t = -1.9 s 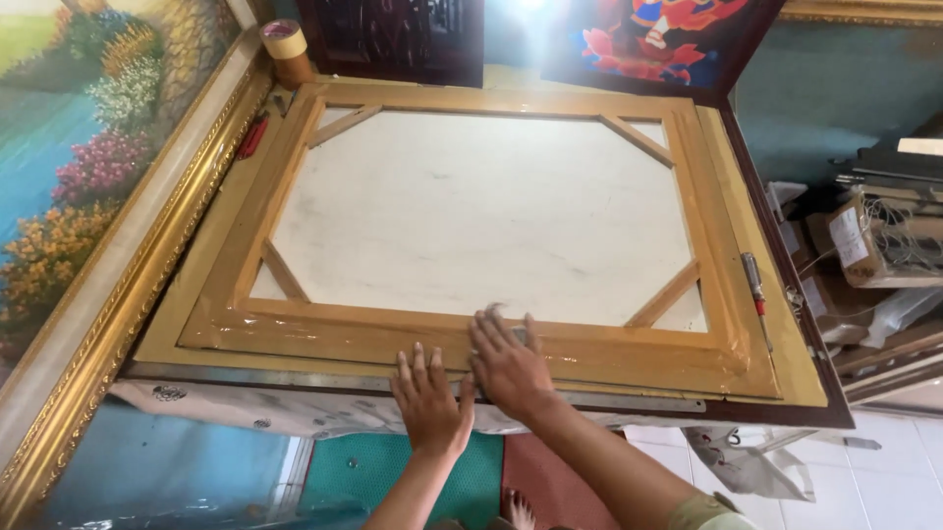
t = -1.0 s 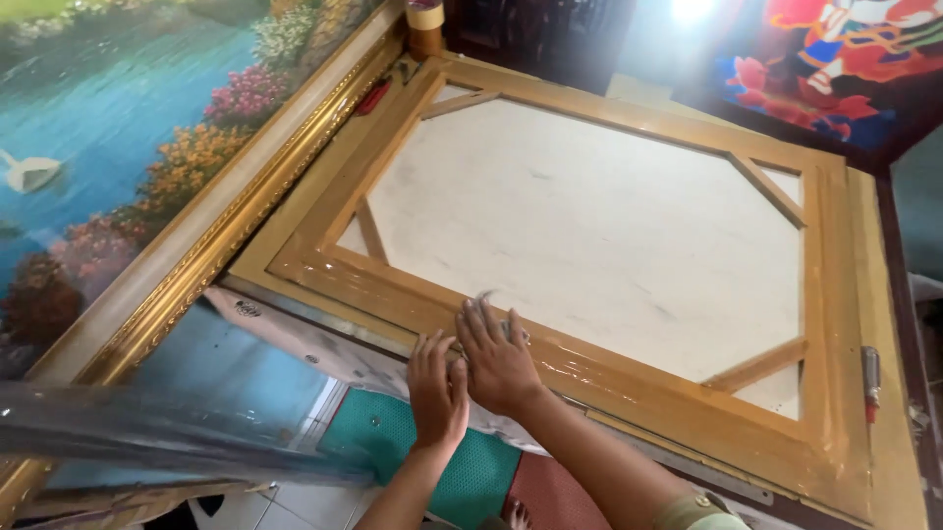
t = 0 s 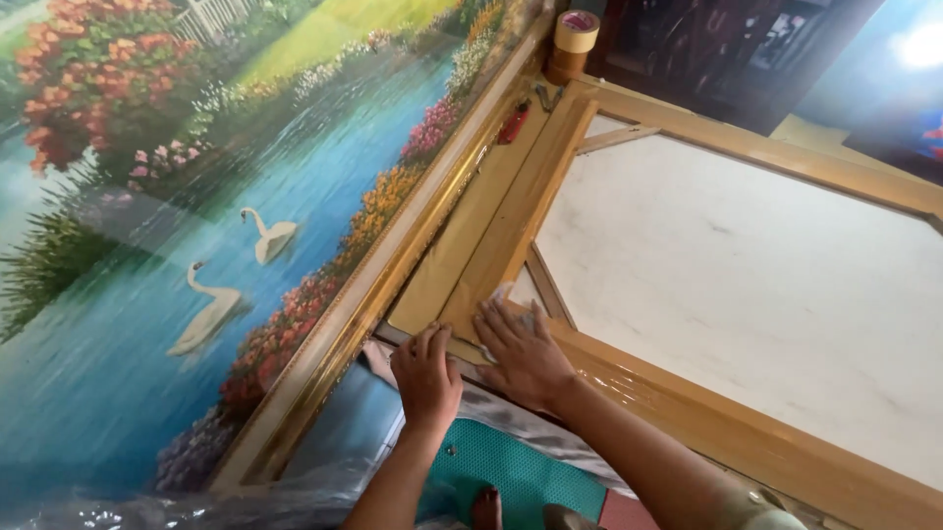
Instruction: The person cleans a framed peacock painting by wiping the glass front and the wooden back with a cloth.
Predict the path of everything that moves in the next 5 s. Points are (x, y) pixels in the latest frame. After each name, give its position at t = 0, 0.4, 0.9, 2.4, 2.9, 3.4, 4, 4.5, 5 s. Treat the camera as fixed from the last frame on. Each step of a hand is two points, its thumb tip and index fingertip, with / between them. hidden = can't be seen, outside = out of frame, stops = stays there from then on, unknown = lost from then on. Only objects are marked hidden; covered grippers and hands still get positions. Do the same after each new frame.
small whitish cloth: (505, 303) (576, 347) (516, 210) (490, 206) (510, 173) (528, 143) (493, 200) (604, 333) (661, 344)
left hand: (444, 359)/(450, 332) (448, 352)/(449, 330) (445, 357)/(440, 316) (504, 229)/(482, 215) (561, 184)/(542, 163) (565, 180)/(537, 156) (474, 216)/(452, 201) (581, 337)/(574, 311) (685, 374)/(676, 343)
right hand: (479, 376)/(478, 321) (534, 399)/(541, 341) (464, 245)/(481, 215) (480, 254)/(477, 223) (540, 128)/(541, 110) (528, 187)/(518, 149) (475, 250)/(475, 210) (576, 381)/(595, 334) (665, 407)/(693, 367)

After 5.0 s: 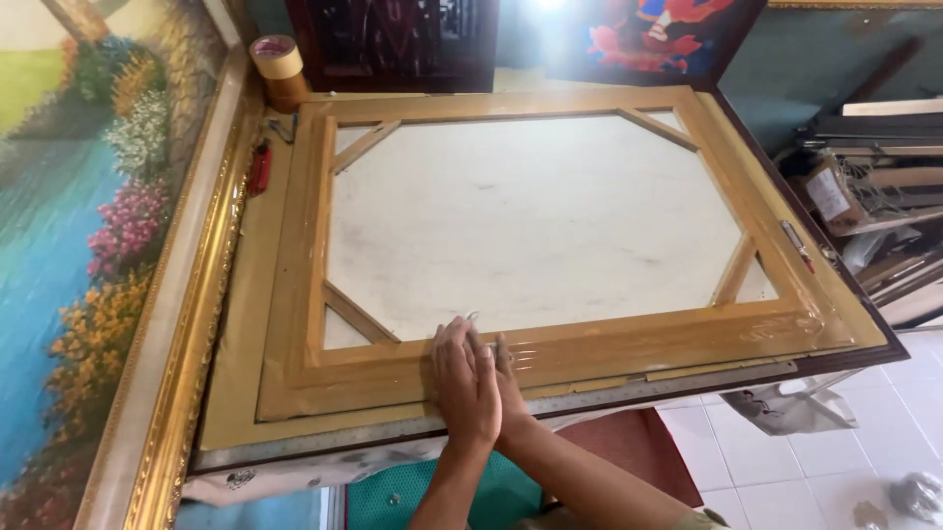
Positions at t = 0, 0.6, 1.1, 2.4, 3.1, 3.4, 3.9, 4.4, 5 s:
small whitish cloth: (471, 322) (619, 321) (333, 332) hidden hidden (362, 354) (405, 397) (479, 342) (565, 313)
left hand: (483, 347)/(471, 320) (526, 357)/(509, 332) (344, 389)/(322, 368) (334, 378)/(291, 362) (337, 377)/(296, 361) (335, 379)/(294, 362) (314, 387)/(289, 364) (343, 370)/(292, 364) (472, 349)/(436, 321)
right hand: (499, 375)/(506, 327) (588, 348)/(601, 312) (346, 345)/(329, 342) (365, 353)/(383, 344) (368, 342)/(378, 327) (382, 362)/(376, 354) (414, 397)/(403, 390) (472, 389)/(474, 343) (539, 348)/(550, 309)

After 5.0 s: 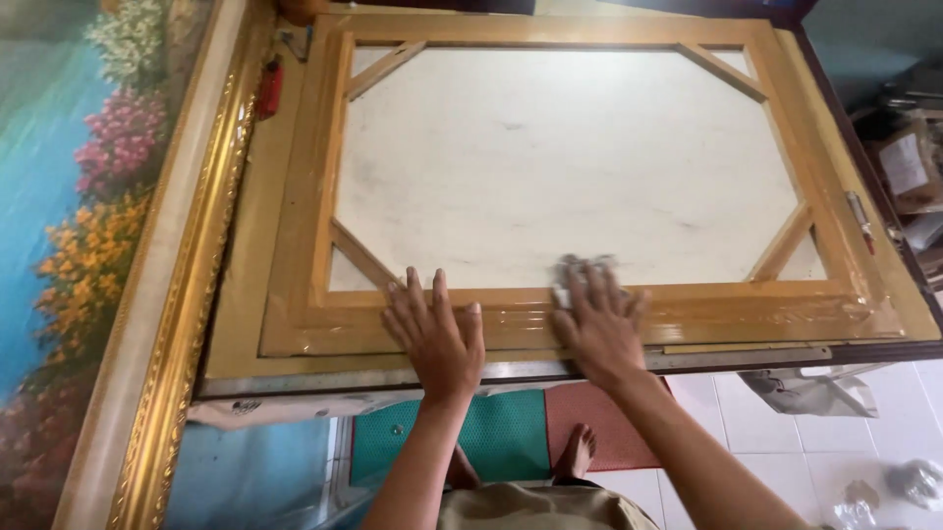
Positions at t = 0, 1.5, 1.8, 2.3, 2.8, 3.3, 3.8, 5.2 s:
small whitish cloth: (581, 275) (808, 266) (892, 241) (850, 210) (793, 76) (779, 53) outside outside
silver and red screwdriver: (862, 225) (862, 225) (862, 225) (862, 225) (862, 225) (862, 225) (862, 225) outside
grey fabric tool bag: (810, 393) (810, 393) (810, 393) hidden hidden hidden hidden (881, 373)
left hand: (476, 306)/(439, 273) (809, 311)/(792, 258) (801, 306)/(775, 259) (814, 263)/(787, 254) (849, 159)/(824, 140) (854, 153)/(830, 124) (899, 217)/(897, 204) outside
right hand: (548, 311)/(565, 269) (812, 261)/(801, 268) (887, 239)/(888, 263) (837, 206)/(845, 186) (792, 69)/(792, 51) (779, 58)/(779, 36) outside/(935, 193) outside

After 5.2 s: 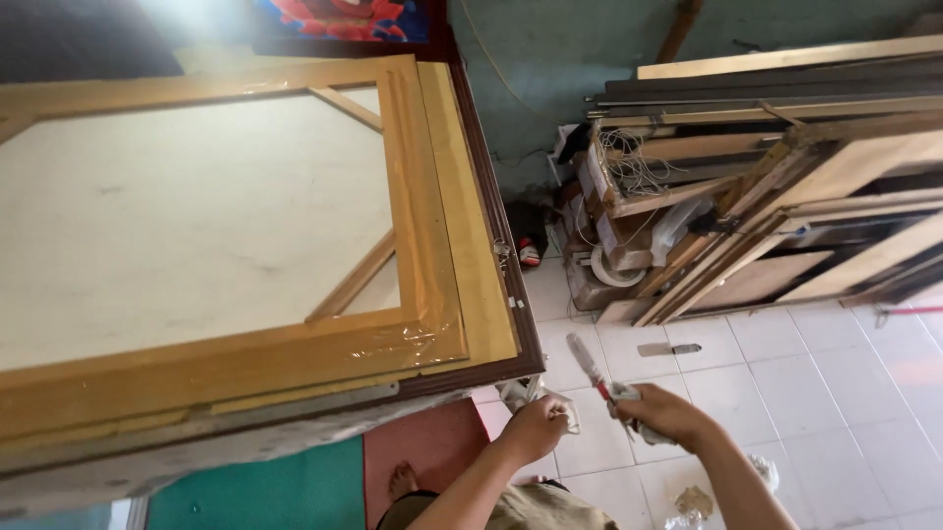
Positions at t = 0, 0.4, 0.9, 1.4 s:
small whitish cloth: (637, 409) (581, 404) (600, 335) (481, 311)
silver and red screwdriver: (597, 378) (549, 405) hidden hidden
left hand: (562, 417)/(567, 413) (583, 432)/(574, 429) (589, 391)/(589, 383) (455, 329)/(467, 320)
right hand: (607, 406)/(617, 418) (572, 413)/(586, 420) (609, 324)/(601, 326) (469, 327)/(482, 323)

